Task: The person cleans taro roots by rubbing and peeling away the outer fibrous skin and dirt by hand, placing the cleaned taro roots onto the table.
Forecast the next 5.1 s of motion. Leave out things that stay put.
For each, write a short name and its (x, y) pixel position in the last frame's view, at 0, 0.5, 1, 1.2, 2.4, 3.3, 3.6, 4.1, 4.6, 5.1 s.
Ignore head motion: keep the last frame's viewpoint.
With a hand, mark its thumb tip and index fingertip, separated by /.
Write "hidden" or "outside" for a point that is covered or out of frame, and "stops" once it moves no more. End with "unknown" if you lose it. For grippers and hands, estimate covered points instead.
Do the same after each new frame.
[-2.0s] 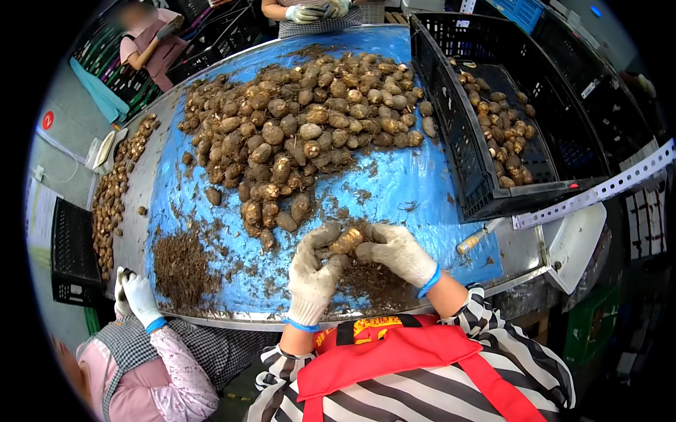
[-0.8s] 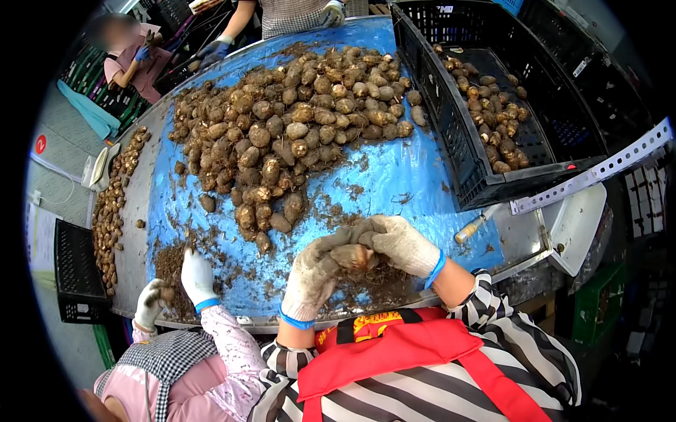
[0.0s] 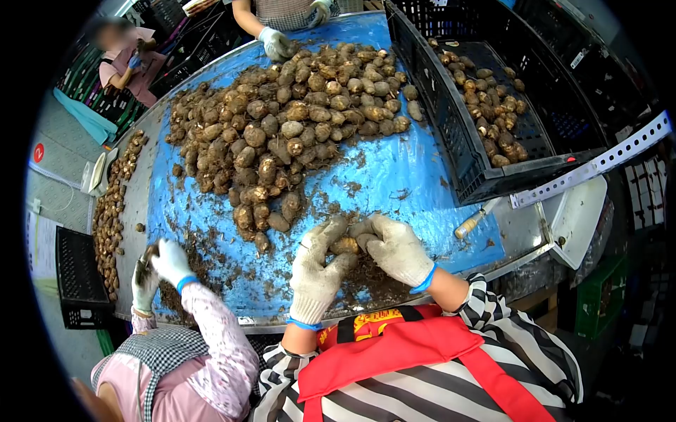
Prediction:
taro root: (344, 246) (329, 232) (329, 236) (333, 235) (343, 239) (337, 241) (341, 238) (337, 238) (341, 241) (349, 241)
left hand: (348, 259)/(337, 224) (334, 244)/(316, 214) (333, 249)/(314, 206) (335, 252)/(315, 205) (343, 255)/(330, 207) (339, 250)/(332, 214) (347, 252)/(332, 214) (334, 250)/(333, 212) (340, 250)/(339, 212) (347, 252)/(344, 212)
right hand: (365, 240)/(359, 233) (359, 237)/(353, 229) (364, 223)/(357, 217) (357, 237)/(348, 225) (355, 237)/(355, 230) (373, 227)/(362, 214) (361, 244)/(361, 234) (365, 235)/(359, 213) (378, 220)/(371, 213) (369, 239)/(364, 229)

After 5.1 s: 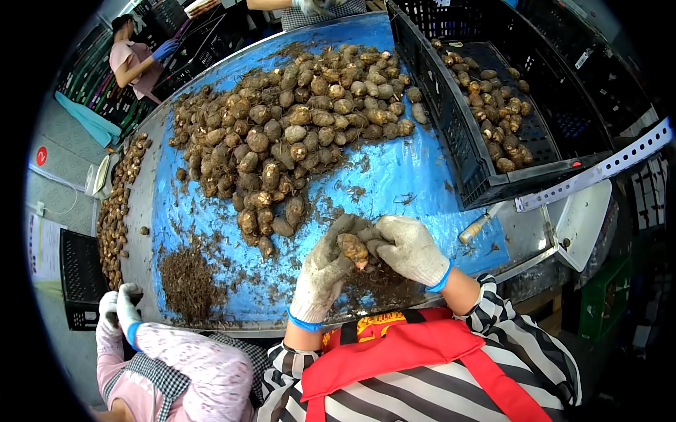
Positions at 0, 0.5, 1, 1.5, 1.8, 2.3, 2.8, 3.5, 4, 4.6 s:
taro root: (353, 249) (350, 237) (371, 262) (374, 266) (361, 281) (110, 214) hidden hidden hidden hidden
taro root: hidden hidden hidden hidden hidden hidden hidden (273, 185) (406, 258) (455, 305)
left hand: (351, 260)/(348, 218) (350, 247)/(343, 209) (381, 280)/(378, 236) (384, 283)/(381, 242) (378, 288)/(386, 250) (120, 246)/(128, 212) (276, 188)/(257, 176) (279, 198)/(260, 180) (417, 274)/(403, 243) (456, 317)/(465, 286)
right hand: (374, 246)/(368, 236) (373, 248)/(375, 242) (379, 263)/(382, 258) (386, 269)/(392, 268) (415, 238)/(415, 239) (425, 248)/(426, 247) (408, 250)/(403, 242) (406, 259)/(397, 249) (408, 254)/(401, 252) (462, 308)/(457, 304)

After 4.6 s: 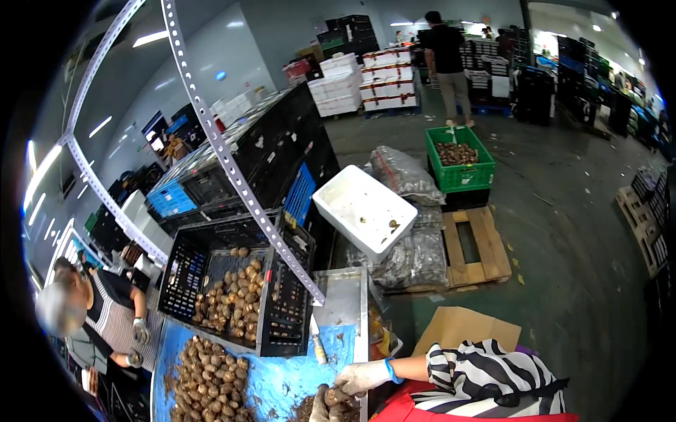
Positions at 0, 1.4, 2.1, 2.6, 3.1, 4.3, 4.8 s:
taro root: (336, 398) outside outside (284, 418) outside outside outside
left hand: (337, 402)/(324, 388) outside/(296, 409) outside/(272, 414) outside/(272, 414) outside/(273, 413) outside/(269, 416) outside/(266, 418)
right hand: (341, 394)/(345, 392) (309, 418)/(291, 410) (299, 414)/(294, 413) (291, 414)/(290, 410) (287, 411)/(281, 407) outside/(267, 418) (290, 416)/(287, 416)

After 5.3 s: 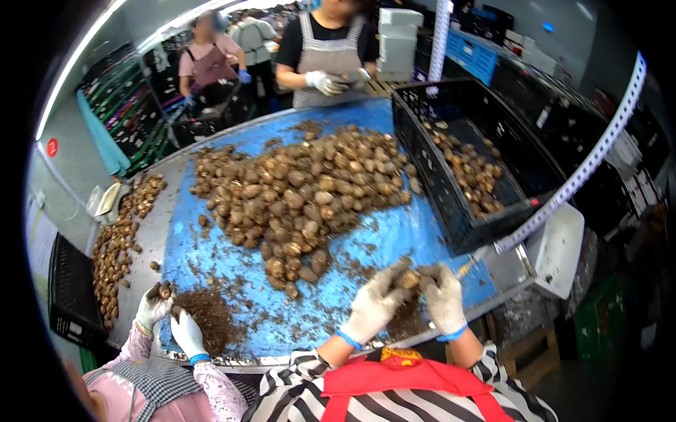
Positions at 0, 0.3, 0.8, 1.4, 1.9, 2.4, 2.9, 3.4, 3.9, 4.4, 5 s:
taro root: (408, 280) (391, 267) (388, 285) (354, 280) (368, 281) (380, 289) (382, 276) (361, 274) (382, 283) (387, 280) (376, 285)
left hand: (405, 293)/(404, 263) (389, 277)/(389, 252) (380, 301)/(377, 268) (352, 293)/(351, 268) (359, 288)/(361, 267) (374, 294)/(372, 265) (372, 290)/(372, 261) (360, 288)/(367, 262) (384, 291)/(378, 266) (393, 290)/(379, 264) (381, 300)/(380, 262)
right hand: (425, 279)/(421, 274) (417, 298)/(409, 292) (404, 285)/(402, 280) (392, 282)/(387, 263) (381, 284)/(380, 274) (387, 275)/(385, 276) (389, 290)/(395, 287) (397, 279)/(393, 271) (398, 271)/(399, 267) (399, 282)/(403, 276) (403, 278)/(403, 272)

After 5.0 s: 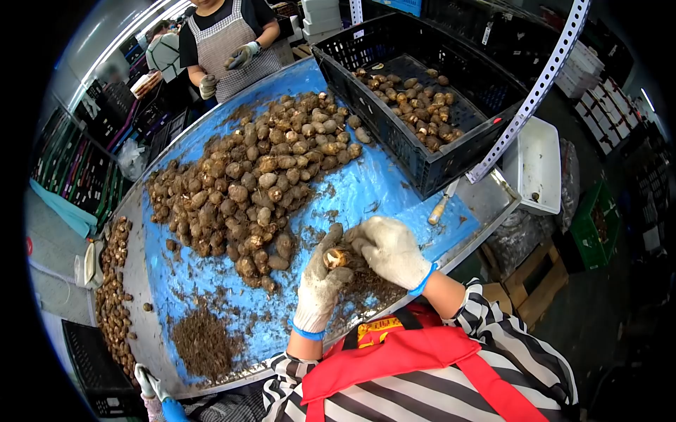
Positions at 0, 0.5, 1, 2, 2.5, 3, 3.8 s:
taro root: (337, 258) (337, 260) (329, 256) (318, 249) (333, 247) (348, 267) (347, 257)
left hand: (347, 274)/(336, 232) (349, 271)/(324, 230) (337, 267)/(320, 228) (300, 254)/(321, 230) (331, 260)/(318, 232) (344, 275)/(340, 252) (346, 276)/(334, 248)
right hand: (364, 243)/(362, 236) (357, 246)/(354, 238) (354, 257)/(348, 248) (347, 266)/(346, 245) (356, 250)/(352, 238) (363, 258)/(361, 254) (364, 254)/(363, 249)

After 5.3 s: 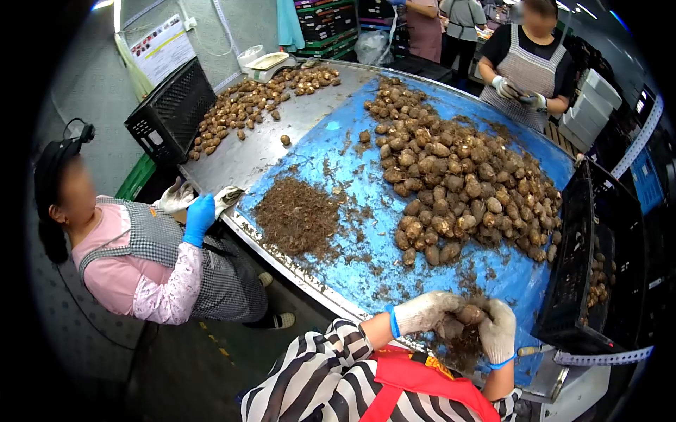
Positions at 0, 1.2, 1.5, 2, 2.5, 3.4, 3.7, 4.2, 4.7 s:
taro root: (469, 313) (424, 293) (309, 114) hidden hidden hidden hidden hidden hidden
hairy taro root: hidden hidden hidden (415, 226) (418, 247) (464, 307) (464, 320) hidden hidden
left hand: (461, 304)/(472, 308) (422, 295)/(425, 282) (306, 144)/(310, 133) (420, 225)/(414, 213) (410, 240)/(423, 233) (457, 295)/(465, 295) (453, 308)/(448, 309) (393, 268)/(397, 265) (392, 257)/(392, 233)
right hand: (488, 315)/(480, 303) (455, 324)/(453, 321) (462, 334)/(461, 329) (459, 340)/(458, 334) (461, 329)/(467, 313) (471, 320)/(475, 303) (458, 327)/(470, 313) (518, 306)/(517, 296) (484, 328)/(482, 317)

